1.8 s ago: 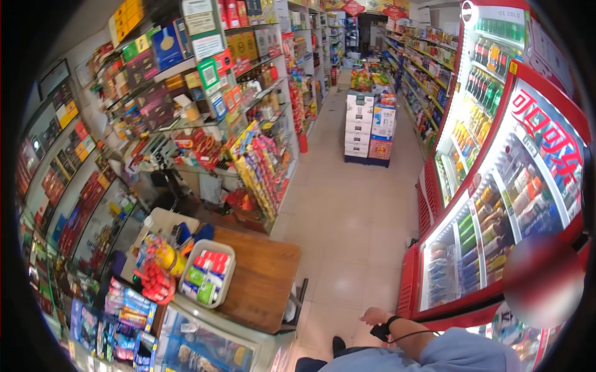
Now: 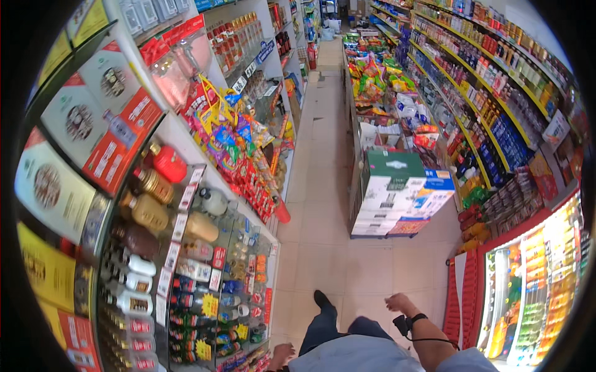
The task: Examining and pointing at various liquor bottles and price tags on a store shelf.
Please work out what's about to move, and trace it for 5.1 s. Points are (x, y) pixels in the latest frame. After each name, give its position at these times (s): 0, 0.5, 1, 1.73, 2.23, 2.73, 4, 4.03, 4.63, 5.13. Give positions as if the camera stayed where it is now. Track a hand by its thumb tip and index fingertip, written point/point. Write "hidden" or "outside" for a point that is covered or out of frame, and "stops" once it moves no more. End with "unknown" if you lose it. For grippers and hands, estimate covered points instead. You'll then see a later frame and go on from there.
left hand: (291, 343)/(296, 347) (266, 279)/(271, 283) (272, 228)/(275, 234) (293, 164)/(296, 171) (296, 155)/(301, 157) (301, 126)/(304, 126) (297, 146)/(296, 150) (297, 147)/(296, 151) (285, 121)/(284, 123) (281, 113)/(279, 114)
right hand: (380, 298)/(383, 303) (325, 208)/(328, 216) (320, 156)/(319, 159) (311, 111)/(312, 116) (301, 102)/(306, 104) (299, 99)/(302, 100) (314, 144)/(315, 145) (314, 146)/(316, 147) (315, 146)/(314, 149) (311, 126)/(308, 129)

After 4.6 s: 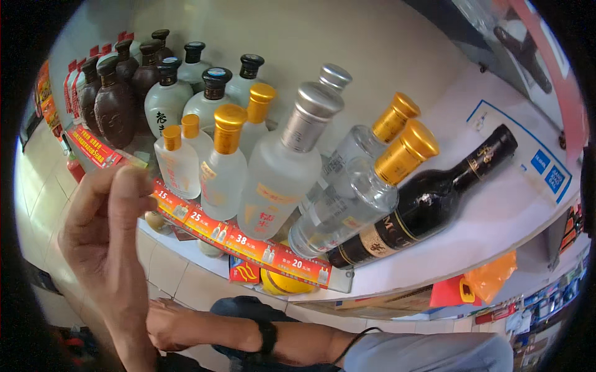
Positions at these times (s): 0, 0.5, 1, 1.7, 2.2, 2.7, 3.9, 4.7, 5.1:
left hand: (126, 176)/(140, 173) (249, 175)/(242, 156) (327, 207)/(324, 158) (304, 170)/(293, 135) (255, 154)/(243, 124) (142, 141)/(143, 132) (212, 201)/(203, 192) (151, 188)/(157, 179) (152, 220)/(159, 201)
right hand: (151, 333)/(151, 325) (220, 370)/(216, 353) unknown

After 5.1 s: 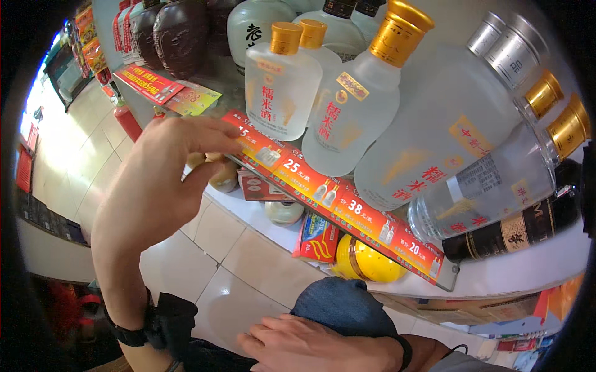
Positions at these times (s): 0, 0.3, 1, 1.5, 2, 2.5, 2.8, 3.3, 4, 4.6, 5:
left hand: (212, 168)/(229, 140) (204, 174)/(225, 148) (195, 152)/(226, 134) (199, 153)/(234, 132) (213, 163)/(243, 130) (256, 223)/(292, 175) (254, 222)/(289, 176) (273, 264)/(340, 202) (290, 263)/(346, 215) (329, 301)/(396, 252) (348, 305)/(405, 260)
right hand: (256, 371)/(255, 354) (255, 370)/(257, 353) (260, 367)/(258, 346) (258, 366)/(258, 347) (259, 370)/(263, 352) (255, 371)/(257, 352) (256, 371)/(260, 354) outside/(261, 357) (262, 368)/(266, 353) (268, 357)/(271, 342) (279, 351)/(281, 335)

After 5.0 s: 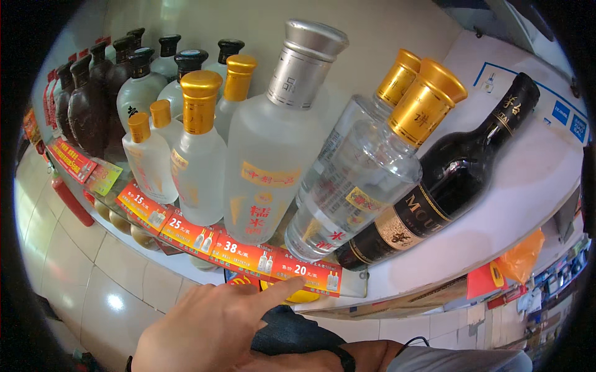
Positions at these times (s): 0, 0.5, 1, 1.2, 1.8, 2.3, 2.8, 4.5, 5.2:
left hand: (257, 330)/(294, 282) (251, 327)/(281, 281) (241, 284)/(244, 252) (242, 281)/(239, 247) (254, 258)/(251, 154) (274, 236)/(293, 154) (271, 226)/(267, 215) (192, 222)/(178, 227) (194, 227)/(183, 225)
right hand: outside/(220, 365) outside/(214, 369) outside outside outside outside outside outside outside

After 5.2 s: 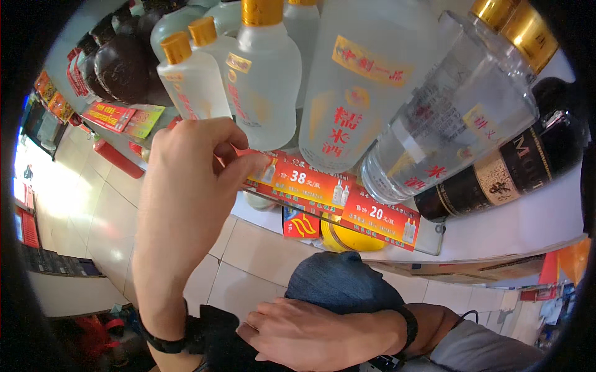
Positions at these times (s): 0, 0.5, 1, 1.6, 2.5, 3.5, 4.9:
left hand: (248, 158)/(235, 157) (201, 217)/(224, 166) (206, 232)/(219, 169) (238, 242)/(247, 186) (240, 237)/(251, 183) (260, 255)/(285, 195) (252, 251)/(278, 194)
right hand: (265, 353)/(258, 335) (261, 360)/(254, 344) (248, 350)/(248, 338) (252, 346)/(249, 332) (252, 346)/(248, 331) (253, 344)/(258, 339) (267, 350)/(267, 340)

